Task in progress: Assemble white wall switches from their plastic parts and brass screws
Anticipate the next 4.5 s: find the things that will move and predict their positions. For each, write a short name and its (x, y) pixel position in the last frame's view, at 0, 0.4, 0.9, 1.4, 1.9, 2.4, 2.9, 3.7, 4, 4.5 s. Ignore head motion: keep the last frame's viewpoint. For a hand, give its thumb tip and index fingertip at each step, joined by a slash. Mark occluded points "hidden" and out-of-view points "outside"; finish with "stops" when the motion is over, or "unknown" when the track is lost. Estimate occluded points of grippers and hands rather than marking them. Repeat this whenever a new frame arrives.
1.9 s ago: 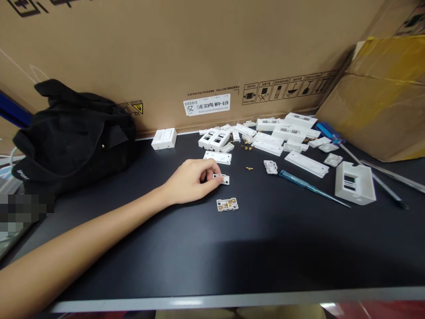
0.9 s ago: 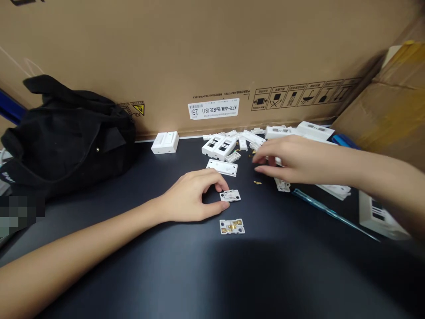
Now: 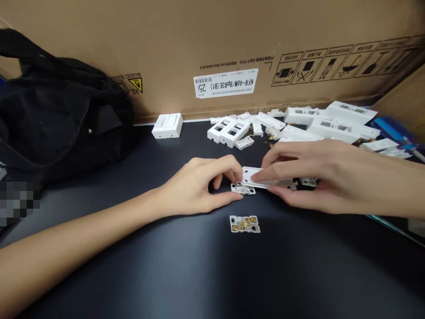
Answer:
small white switch mechanism cover: (243, 189) (245, 191) (241, 191) (239, 189) (238, 190) (237, 194) (236, 195) (234, 195) (233, 198) (232, 199)
flat white switch back plate: (264, 178) (263, 181) (260, 182) (260, 180) (259, 179) (257, 179) (254, 181) (252, 182) (251, 184) (249, 185)
left hand: (241, 198)/(240, 182) (241, 197)/(245, 186) (242, 196)/(240, 192) (242, 195)/(244, 191) (242, 195)/(247, 191) (241, 193)/(244, 194) stops
right hand: (279, 188)/(256, 186) (276, 191)/(251, 192) (276, 194)/(253, 194) (280, 191)/(245, 191) (283, 186)/(245, 187) (281, 185)/(244, 188) (284, 188)/(246, 190) (279, 188)/(252, 193) (279, 190)/(251, 192) (287, 192)/(251, 192)

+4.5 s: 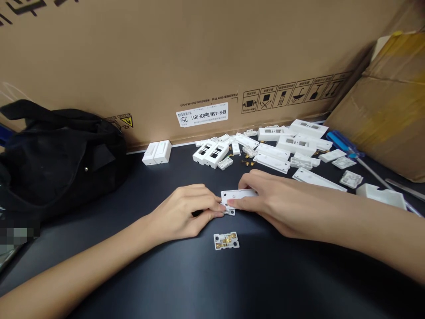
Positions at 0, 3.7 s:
small white switch mechanism cover: (227, 211) (224, 201)
flat white switch back plate: (239, 197) (223, 184)

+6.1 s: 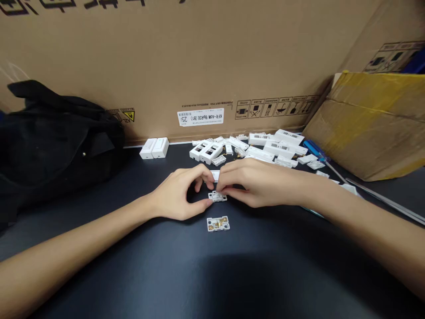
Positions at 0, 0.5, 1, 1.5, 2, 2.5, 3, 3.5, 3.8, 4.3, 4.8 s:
small white switch mechanism cover: (217, 196) (220, 197) (221, 197) (223, 194) (227, 203) (228, 202) (230, 206) (225, 214) (224, 214) (222, 214) (217, 208)
left hand: (210, 201)/(213, 184) (211, 204)/(214, 188) (212, 203)/(213, 192) (210, 202)/(205, 196) (207, 212)/(204, 203) (205, 242)/(203, 206) (206, 238)/(203, 209) (207, 238)/(204, 214) (208, 237)/(206, 224) (208, 238)/(204, 232) (201, 240)/(207, 233)
right hand: (227, 191)/(221, 200) (227, 194)/(222, 204) (230, 195)/(227, 205) (222, 189)/(227, 193) (223, 210)/(222, 205) (222, 217)/(223, 211) (225, 224)/(222, 219) unknown

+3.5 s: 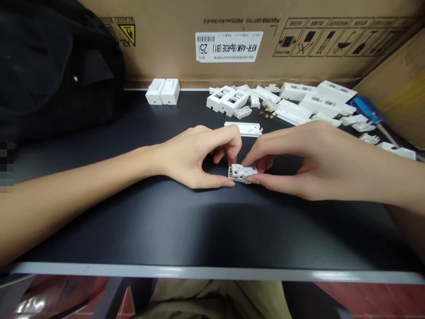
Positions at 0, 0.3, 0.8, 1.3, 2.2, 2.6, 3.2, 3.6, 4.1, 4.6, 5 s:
small white switch mechanism cover: (242, 172) (241, 172) (240, 174) (237, 174) (258, 162) (259, 161) (287, 128) (296, 129) (290, 144) (274, 152) (265, 157)
white switch base with brass contacts: (241, 179) (240, 178) (240, 178) (236, 178) (256, 166) (257, 165) (285, 135) (295, 133) (289, 148) (273, 155) (264, 160)
flat white switch back plate: (244, 129) (244, 129) (244, 129) (244, 129) (244, 129) (241, 133) (240, 144) (251, 146) (261, 164) (262, 157) (261, 158)
left hand: (232, 186)/(229, 162) (234, 186)/(232, 173) (234, 186)/(228, 181) (225, 187)/(229, 183) (243, 141)/(242, 118) (232, 141)/(228, 136) (233, 153)/(242, 133) (254, 159)/(249, 144) (246, 157)/(260, 149) (253, 158)/(249, 145) (257, 156)/(260, 147)

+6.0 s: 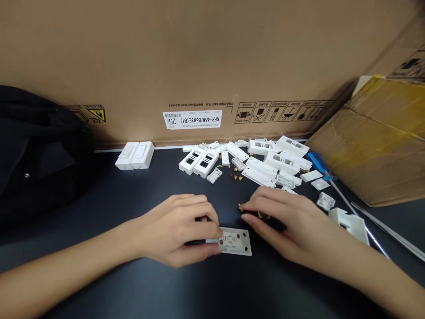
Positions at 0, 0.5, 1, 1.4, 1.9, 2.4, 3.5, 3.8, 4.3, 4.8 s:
white slotted switch housing: (206, 162) (206, 162) (205, 174) (197, 184) (217, 211) (196, 179) (213, 192) (213, 197) (215, 203) (217, 204)
small white switch mechanism cover: (264, 214) (263, 203) (261, 210) (256, 202) (258, 202) (259, 203) (262, 198) stops
left hand: (217, 243)/(218, 236) (206, 193)/(211, 176) (202, 189)/(196, 184) (201, 192)/(188, 199) (223, 236)/(213, 213) (204, 201)/(198, 175) (221, 194)/(214, 184) (226, 198)/(212, 190) (227, 195)/(217, 194) (227, 200)/(219, 196)
right hand: (248, 216)/(246, 218) (263, 206)/(257, 201) (265, 211)/(255, 213) (257, 207)/(245, 196) (251, 238)/(236, 210) (260, 190)/(253, 188) (257, 200)/(249, 194) (251, 188)/(241, 176) (248, 189)/(239, 183) (267, 189)/(264, 188)

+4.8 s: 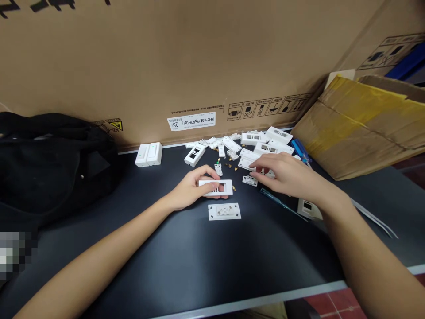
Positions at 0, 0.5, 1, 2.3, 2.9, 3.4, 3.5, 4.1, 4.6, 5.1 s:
white slotted switch housing: (216, 187) (214, 186) (218, 185) (214, 184) (216, 187) (216, 188) (216, 187) (222, 195) (218, 184) (217, 182)
white switch rocker button: hidden hidden hidden hidden hidden (218, 146) (224, 145) (239, 172) (230, 174) (220, 171)
left hand: (221, 183)/(216, 181) (222, 187)/(215, 181) (223, 184)/(220, 180) (221, 181)/(216, 178) (220, 185)/(216, 181) (221, 190)/(216, 180) (220, 189)/(216, 180) (225, 192)/(220, 190) (219, 183)/(216, 178) (213, 186)/(216, 173)
right hand: (252, 173)/(252, 172) (245, 181)/(244, 175) (254, 170)/(254, 167) (252, 167)/(249, 164) (224, 156)/(216, 147) (222, 156)/(215, 141) (225, 152)/(220, 145) (237, 170)/(246, 182) (234, 175)/(223, 171) (227, 178)/(222, 168)

